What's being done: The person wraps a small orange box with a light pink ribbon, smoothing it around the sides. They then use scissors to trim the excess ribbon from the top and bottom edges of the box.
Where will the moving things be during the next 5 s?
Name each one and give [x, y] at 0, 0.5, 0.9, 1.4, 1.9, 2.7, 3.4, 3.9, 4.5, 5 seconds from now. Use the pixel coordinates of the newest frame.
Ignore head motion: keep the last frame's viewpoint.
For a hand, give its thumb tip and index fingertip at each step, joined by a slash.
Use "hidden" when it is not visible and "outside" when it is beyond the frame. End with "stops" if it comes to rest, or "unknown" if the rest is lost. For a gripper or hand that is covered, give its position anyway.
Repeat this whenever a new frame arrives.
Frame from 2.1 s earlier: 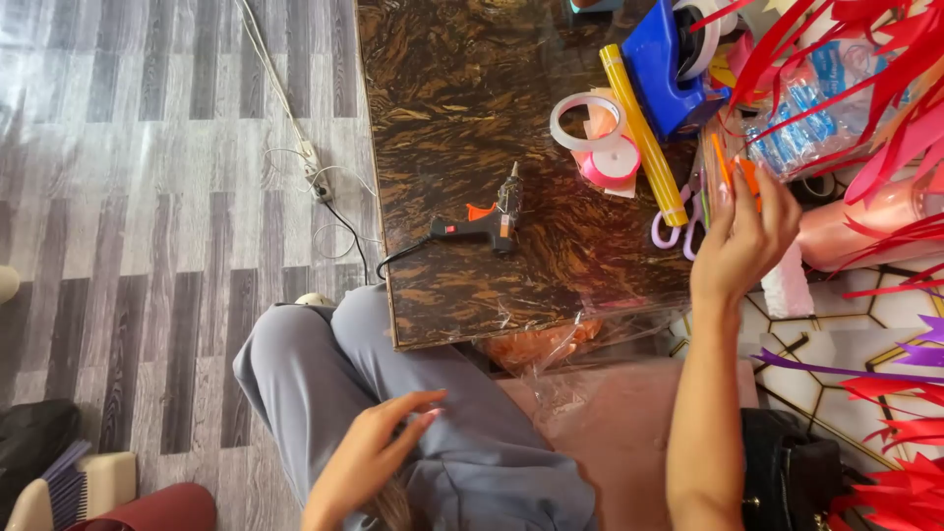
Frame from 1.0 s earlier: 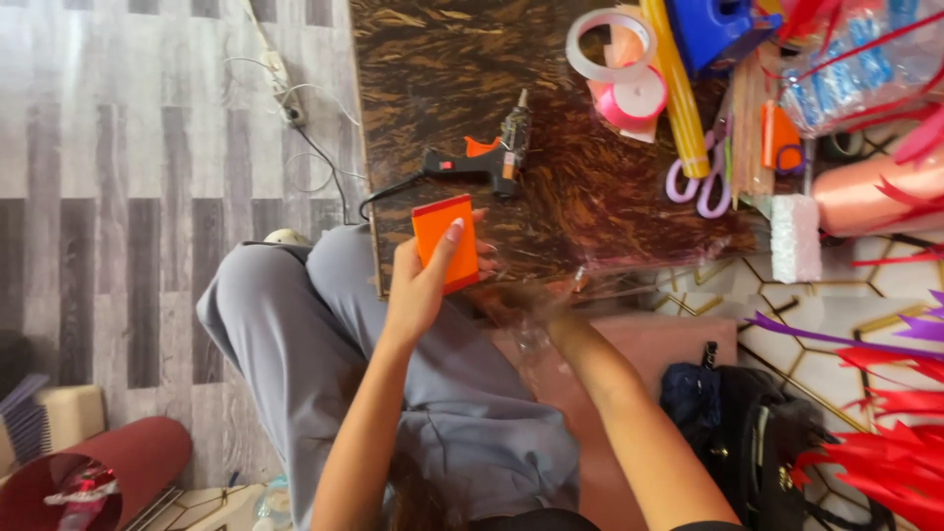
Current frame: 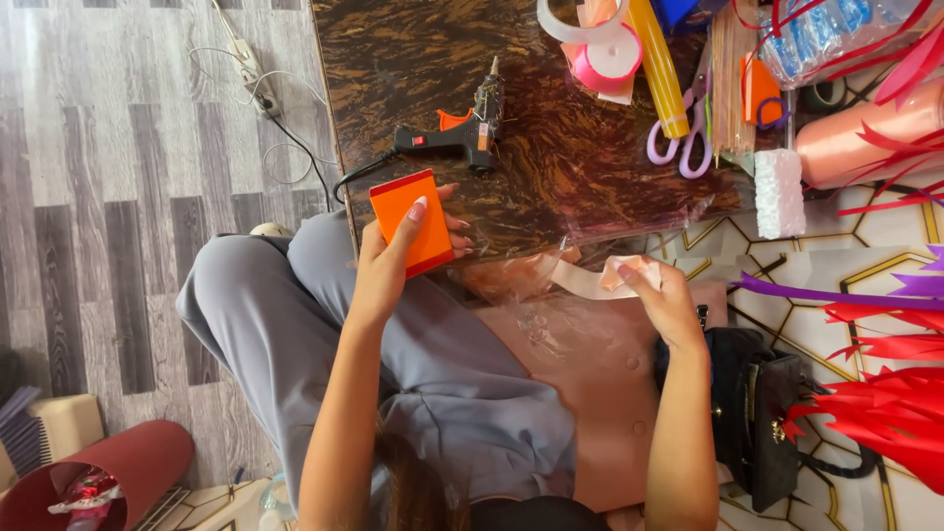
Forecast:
small flat orange and red box: [410, 223] [421, 231] [446, 248] [464, 254] [460, 229] [414, 172] [424, 197] [453, 208] [466, 195] [475, 203]
light pink satin ribbon: [605, 279] [599, 289] [560, 309] [580, 283] [489, 227] [449, 155] [419, 186] [441, 200] [461, 193] [468, 200]
left hand: [420, 204]/[450, 193] [416, 203]/[454, 205] [455, 226]/[474, 242] [446, 250]/[483, 220] [479, 261]/[492, 229] [428, 178]/[438, 163] [418, 186]/[391, 146] [423, 199]/[445, 207] [453, 166]/[429, 139] [452, 183]/[462, 167]
right hand: [607, 267]/[611, 260] [607, 304]/[597, 325] [590, 319]/[575, 315] [588, 258]/[568, 207] [475, 207]/[464, 155] [417, 129]/[394, 65] [426, 207]/[442, 226] [444, 255]/[459, 256] [465, 232]/[479, 248] [479, 227]/[486, 240]

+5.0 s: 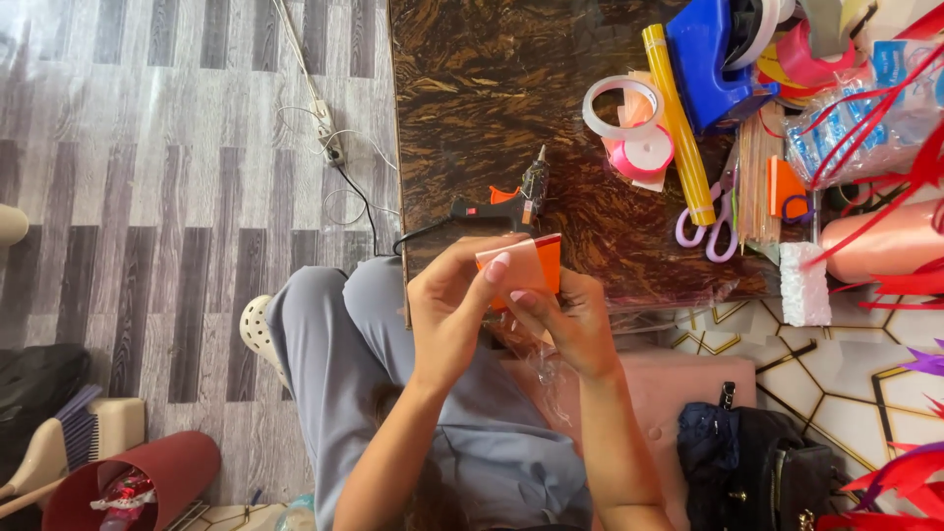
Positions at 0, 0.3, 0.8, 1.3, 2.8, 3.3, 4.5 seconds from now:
small flat orange and red box: [521, 271] [514, 285] [506, 269] [508, 275] [492, 270] [488, 259] [426, 148]
light pink satin ribbon: [515, 268] [508, 284] [497, 261] [504, 274] [495, 264] [487, 254] [516, 294]
left hand: [507, 259]/[515, 245] [503, 281]/[508, 267] [481, 246]/[447, 205] [493, 264]/[495, 261] [489, 266]/[476, 256] [490, 249]/[444, 209] [412, 197]/[405, 134]
right hand: [521, 290]/[526, 302] [513, 308]/[519, 309] [499, 298]/[501, 299] [509, 304]/[512, 299] [494, 297]/[497, 278] [493, 279]/[505, 282] [547, 375]/[531, 361]

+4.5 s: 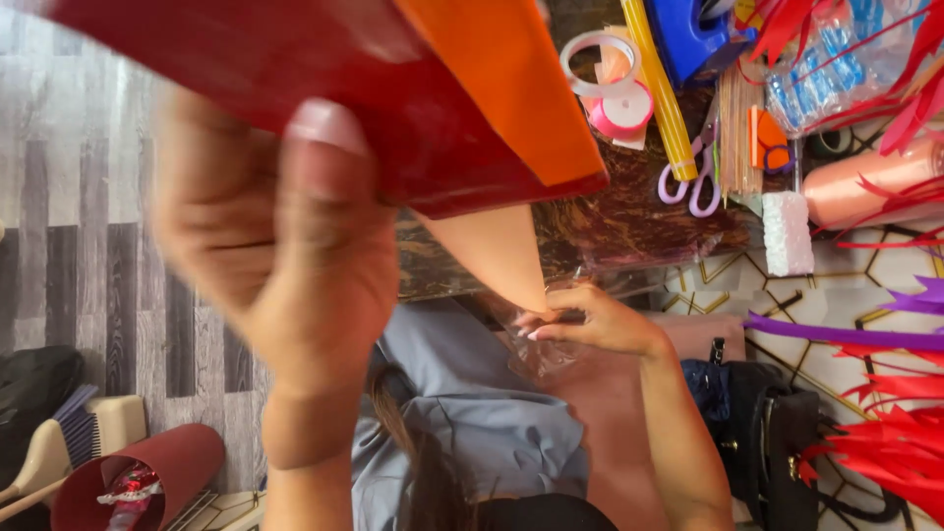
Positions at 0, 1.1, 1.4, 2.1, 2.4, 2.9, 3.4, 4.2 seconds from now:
small flat orange and red box: [376, 89] [484, 189] [479, 192] [477, 200] [473, 209] [484, 214] [497, 187] [519, 203]
light pink satin ribbon: [494, 254] [479, 296] [487, 287] [496, 284] [505, 281] [501, 281] [507, 252] [518, 208]
left hand: [364, 140]/[354, 76] [469, 193]/[457, 126] [458, 197]/[419, 129] [459, 206]/[451, 173] [455, 217]/[450, 186] [461, 222]/[458, 196] [513, 232]/[523, 205] [494, 276]/[514, 263]
right hand: [535, 338]/[519, 327] [486, 170]/[475, 150] [480, 170]/[467, 149] [471, 177]/[470, 161] [468, 195]/[463, 182] [482, 206]/[482, 172] [501, 187]/[505, 170] [566, 271]/[506, 268]

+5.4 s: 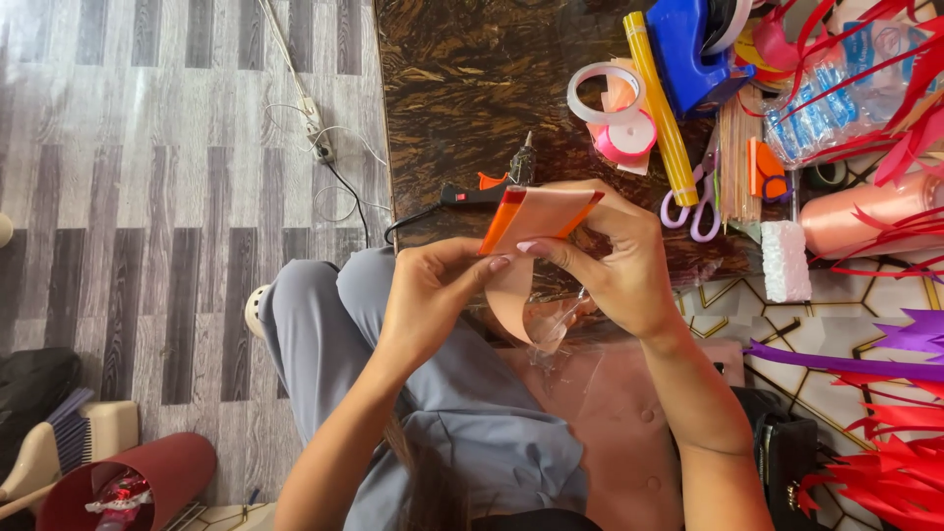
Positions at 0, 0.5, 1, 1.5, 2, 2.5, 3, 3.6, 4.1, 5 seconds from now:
small flat orange and red box: [537, 220] [532, 239] [512, 290] [510, 274] [511, 218] [516, 189] [537, 182] [554, 249] [564, 247] [525, 231]
light pink satin ribbon: [535, 224] [511, 273] [512, 293] [511, 278] [515, 232] [514, 203] [531, 225] [551, 254] [561, 250] [513, 272]
left hand: [511, 262]/[513, 249] [507, 247]/[511, 237] [492, 249]/[502, 240] [490, 243]/[502, 223] [493, 207]/[518, 183] [518, 249]/[524, 222] [530, 275]/[552, 269] [532, 328]/[555, 323] [540, 305]/[550, 319] [508, 279]/[517, 268]
right hand: [527, 242]/[531, 222] [516, 239]/[518, 234] [530, 273]/[511, 258] [524, 251]/[508, 248] [528, 219]/[517, 195] [534, 190]/[523, 169] [553, 185]/[539, 174] [577, 254]/[560, 255] [578, 262]/[552, 261] [527, 237]/[526, 228]

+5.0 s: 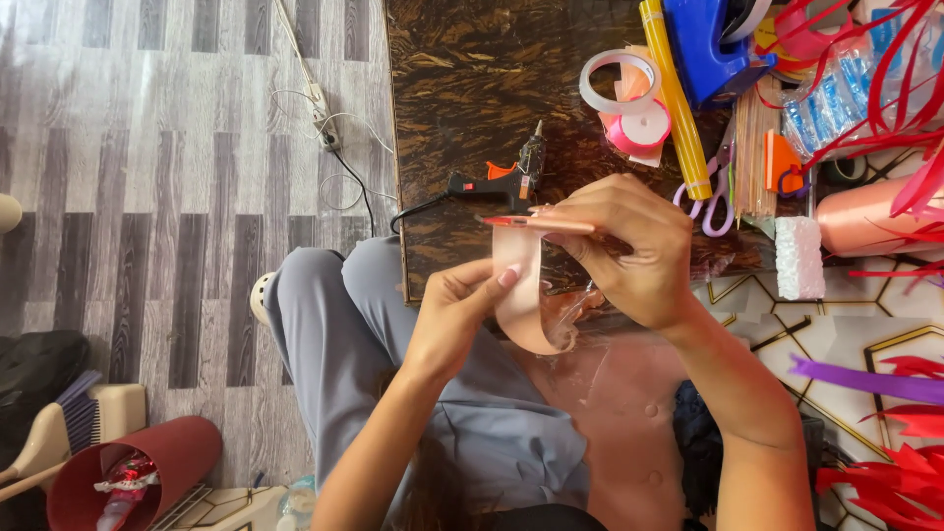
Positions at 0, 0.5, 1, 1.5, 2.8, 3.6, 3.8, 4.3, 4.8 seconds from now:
small flat orange and red box: [535, 224] [529, 236] [518, 233] [534, 229] [531, 231] [537, 223] [530, 260] [509, 265] [512, 262]
light pink satin ribbon: [521, 265] [526, 241] [518, 237] [531, 233] [530, 235] [536, 227] [524, 273] [506, 271] [509, 266]
left hand: [515, 272]/[525, 261] [515, 302]/[525, 284] [507, 285]/[513, 279] [506, 271]/[516, 259] [509, 284]/[524, 281] [504, 276]/[513, 262] [512, 274]/[523, 258] [492, 313]/[505, 295] [504, 311]/[512, 295]
right hand: [537, 230]/[536, 220] [550, 244]/[535, 237] [551, 236]/[536, 232] [542, 236]/[539, 219] [549, 249]/[529, 236] [548, 238]/[543, 223] [544, 275]/[532, 244] [535, 271]/[518, 258] [536, 265]/[514, 260]

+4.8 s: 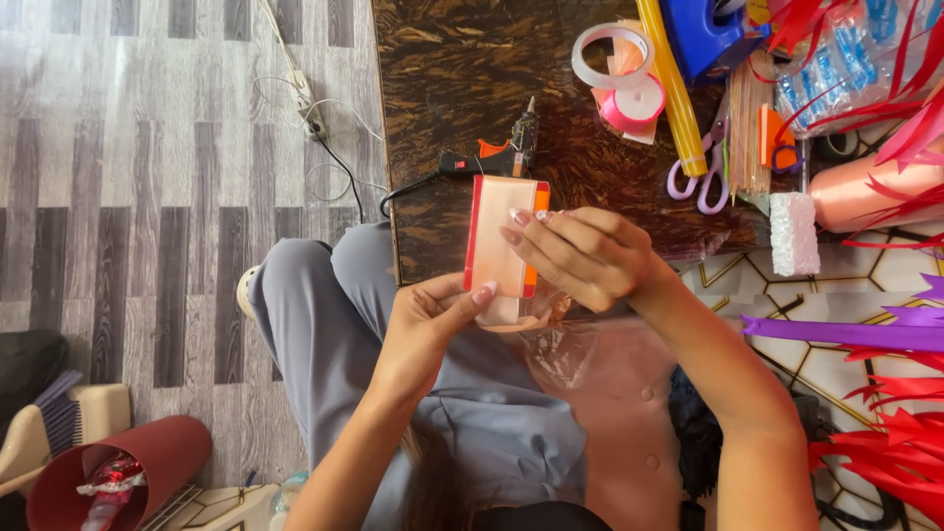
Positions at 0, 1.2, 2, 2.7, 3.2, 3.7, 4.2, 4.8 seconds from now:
small flat orange and red box: [506, 237] [523, 259] [578, 183] [512, 208] [483, 195] [513, 226] [506, 242] [501, 239]
light pink satin ribbon: [503, 242] [520, 262] [573, 188] [509, 213] [481, 201] [507, 249] [504, 249] [499, 243]
left hand: [499, 289]/[506, 274] [510, 310]/[523, 300] [533, 305]/[545, 261] [501, 273]/[517, 274] [471, 254]/[466, 290] [508, 273]/[522, 267] [499, 311]/[509, 290] [488, 291]/[493, 286]
right hand: [532, 238]/[509, 234] [542, 268]/[521, 258] [568, 180]/[569, 193] [526, 220]/[502, 213] [548, 188]/[596, 90] [530, 241]/[514, 218] [527, 252]/[506, 244] [561, 238]/[549, 149]

